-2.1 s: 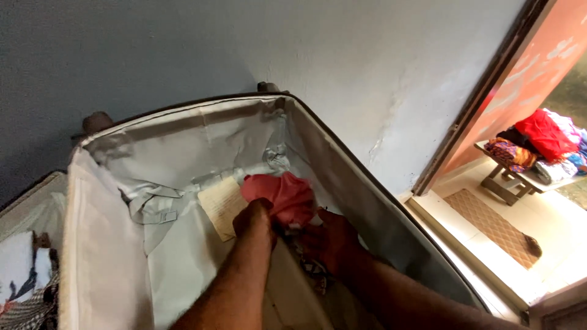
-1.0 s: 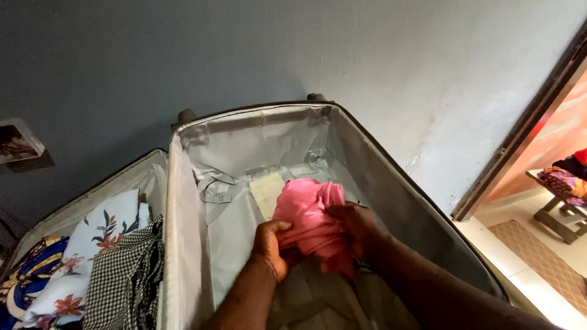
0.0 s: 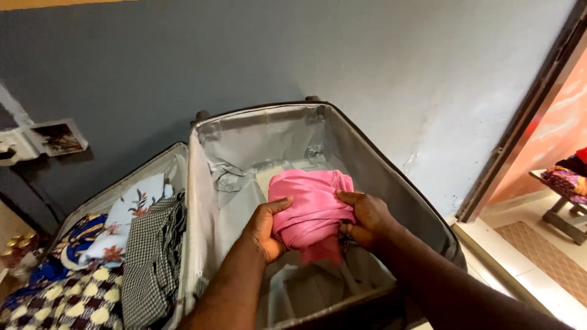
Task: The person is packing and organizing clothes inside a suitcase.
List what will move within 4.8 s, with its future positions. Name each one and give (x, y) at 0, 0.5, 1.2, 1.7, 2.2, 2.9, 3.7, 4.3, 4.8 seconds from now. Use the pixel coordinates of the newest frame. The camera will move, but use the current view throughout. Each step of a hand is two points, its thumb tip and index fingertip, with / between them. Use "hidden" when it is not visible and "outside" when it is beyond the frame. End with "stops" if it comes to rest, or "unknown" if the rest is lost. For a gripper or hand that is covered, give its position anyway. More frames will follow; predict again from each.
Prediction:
pink satin cloth: (310, 211) (296, 222) (276, 238) (257, 255) (254, 287) outside outside outside outside
left hand: (289, 197)/(301, 199) (284, 209)/(287, 206) (265, 217)/(282, 211) (247, 235)/(267, 230) (240, 260)/(271, 258) outside outside outside outside
right hand: (339, 191)/(333, 193) (336, 207)/(332, 210) (299, 218)/(284, 221) (275, 247)/(267, 247) (279, 293)/(275, 282) outside outside outside outside

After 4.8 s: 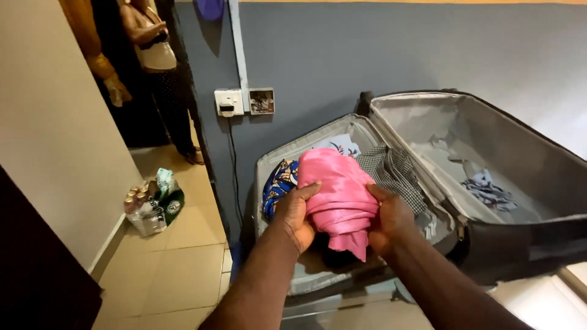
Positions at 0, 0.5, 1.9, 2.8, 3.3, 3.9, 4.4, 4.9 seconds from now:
pink satin cloth: (336, 198) (304, 181) (281, 185) (282, 180) (274, 169) (273, 175) (272, 165) (272, 165)
left hand: (319, 182)/(324, 179) (284, 164)/(290, 163) (274, 178)/(284, 182) (278, 178)/(277, 187) (262, 160)/(253, 166) (260, 143)/(275, 153) (244, 144)/(277, 150) (247, 147)/(290, 149)
right hand: (368, 183)/(351, 181) (326, 168)/(317, 169) (284, 190)/(288, 178) (288, 177)/(288, 170) (277, 184)/(277, 174) (279, 186)/(285, 182) (308, 162)/(311, 153) (343, 152)/(323, 155)

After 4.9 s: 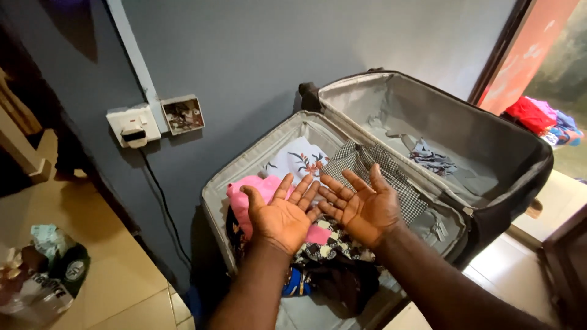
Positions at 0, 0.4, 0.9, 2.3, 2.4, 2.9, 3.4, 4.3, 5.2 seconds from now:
left hand: (241, 187)/(293, 174) (267, 171)/(320, 160) (333, 141)/(379, 137) (427, 125)/(454, 138) (430, 124)/(456, 138) (447, 114)/(466, 128) (457, 111)/(467, 124) (418, 127)/(417, 137) (416, 144)/(411, 156)
right hand: (378, 164)/(341, 171) (406, 158)/(368, 164) (477, 136)/(428, 142) (564, 139)/(502, 155) (565, 137)/(504, 155) (562, 120)/(507, 140) (551, 109)/(506, 132) (454, 135)/(444, 150) (432, 153)/(428, 152)

